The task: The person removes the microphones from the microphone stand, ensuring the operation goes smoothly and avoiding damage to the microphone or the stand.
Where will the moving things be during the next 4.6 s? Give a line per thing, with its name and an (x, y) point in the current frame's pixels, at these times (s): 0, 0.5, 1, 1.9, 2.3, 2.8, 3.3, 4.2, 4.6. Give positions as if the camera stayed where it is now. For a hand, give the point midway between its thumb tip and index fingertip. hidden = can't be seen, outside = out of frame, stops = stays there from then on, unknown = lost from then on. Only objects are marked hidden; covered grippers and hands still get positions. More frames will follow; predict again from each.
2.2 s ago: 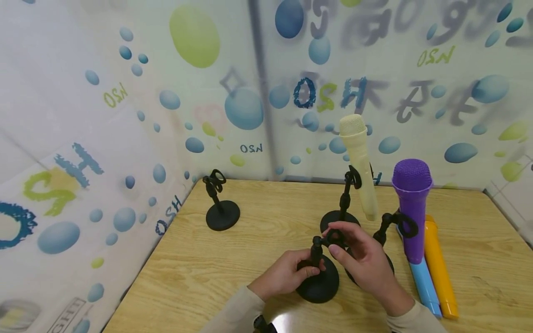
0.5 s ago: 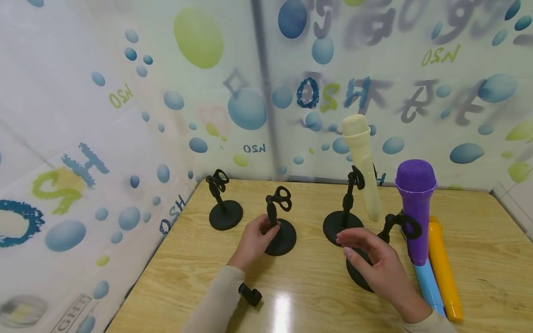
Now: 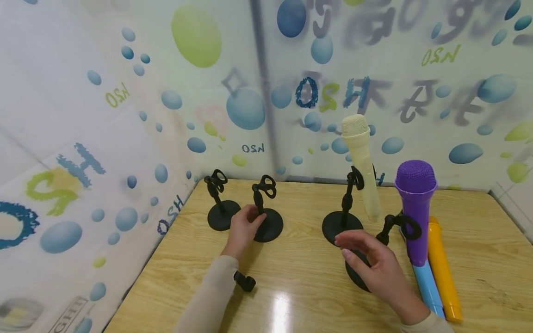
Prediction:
left hand: (260, 212) (251, 206) (244, 210) (281, 227) (302, 235) (328, 248) (347, 249) (374, 250) (373, 250)
right hand: (336, 243) (338, 245) (340, 246) (350, 250) (366, 252) (397, 255) (423, 252) (423, 227) (418, 226)

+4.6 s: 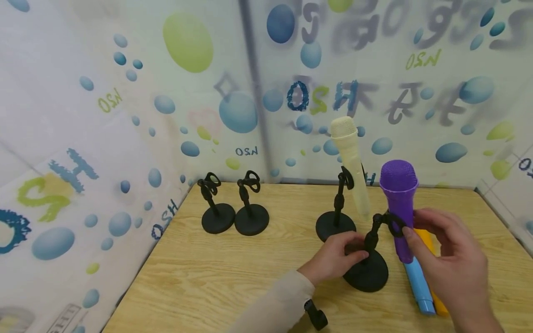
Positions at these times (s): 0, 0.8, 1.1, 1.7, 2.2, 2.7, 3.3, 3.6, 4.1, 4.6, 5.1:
black microphone stand: (369, 247) (356, 254) (348, 254) (338, 255) (332, 255) stops
purple toy microphone: (401, 208) (384, 212) (375, 210) (360, 212) (353, 214) (351, 214) (350, 213) (349, 213) (350, 213) (349, 207) (347, 203)
left hand: (365, 247) (352, 257) (345, 258) (335, 260) (332, 258) (336, 262) stops
right hand: (405, 223) (393, 225) (386, 222) (370, 216) (353, 213) (343, 209) (343, 208) (342, 209) (342, 210) (343, 204) (339, 198)

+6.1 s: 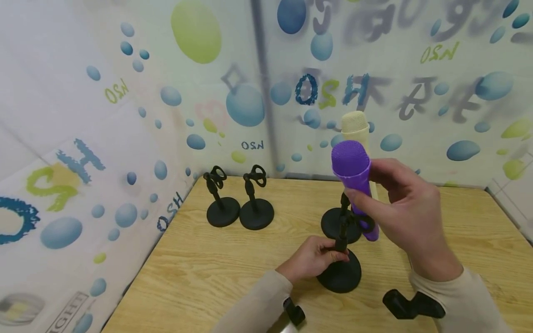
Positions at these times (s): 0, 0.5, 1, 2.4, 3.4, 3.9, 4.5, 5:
purple toy microphone: (357, 188) (359, 183) (360, 184) (354, 164) (380, 154) (405, 179) (425, 209) (446, 233)
right hand: (350, 180) (349, 175) (351, 186) (348, 163) (370, 151) (395, 170) (417, 192) (440, 212)

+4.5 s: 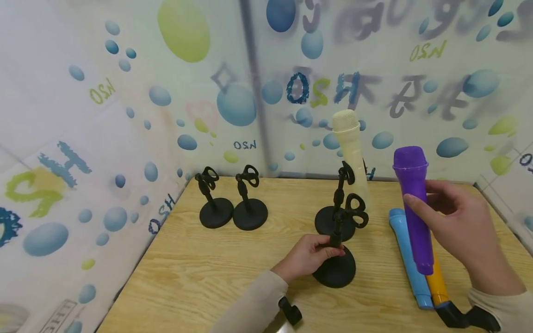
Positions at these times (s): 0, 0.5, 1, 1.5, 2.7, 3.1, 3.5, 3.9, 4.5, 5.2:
purple toy microphone: (416, 206) hidden hidden (452, 271) (452, 271) (458, 269) stops
right hand: (408, 190) (430, 209) (444, 221) (449, 234) (444, 244) (449, 245) (452, 242) (452, 235) (434, 229) (397, 229)

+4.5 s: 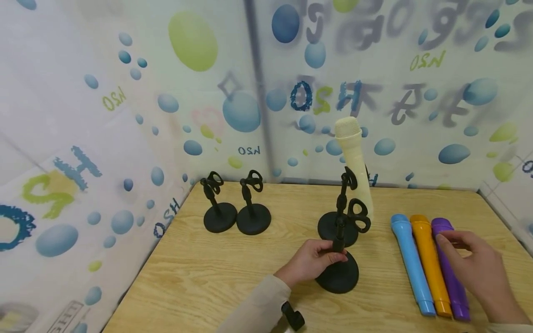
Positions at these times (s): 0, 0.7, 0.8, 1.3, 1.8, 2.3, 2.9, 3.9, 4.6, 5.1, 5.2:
right hand: (437, 234) (400, 234) (395, 235) (372, 237) (351, 239) (337, 239) (332, 239) (332, 234) (333, 239) (340, 243) (340, 245)

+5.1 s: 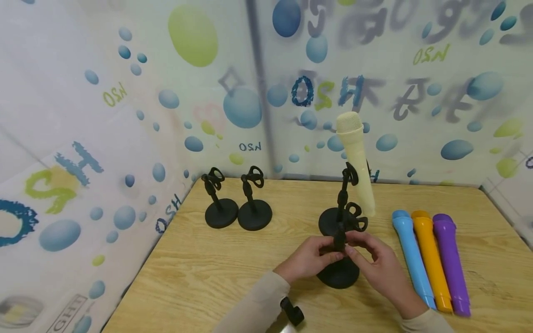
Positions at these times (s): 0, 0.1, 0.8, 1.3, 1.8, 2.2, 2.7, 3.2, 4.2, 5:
black microphone stand: (339, 247) (339, 247) (324, 245) (309, 244) (281, 238) (255, 233) (225, 231) (210, 229) (200, 230) (199, 229)
left hand: (342, 252) (342, 252) (328, 250) (312, 249) (284, 244) (259, 239) (229, 234) (211, 230) (195, 234) (227, 243)
right hand: (340, 240) (341, 241) (331, 242) (320, 241) (307, 242) (297, 244) (287, 248) (278, 251) (281, 252) (309, 242)

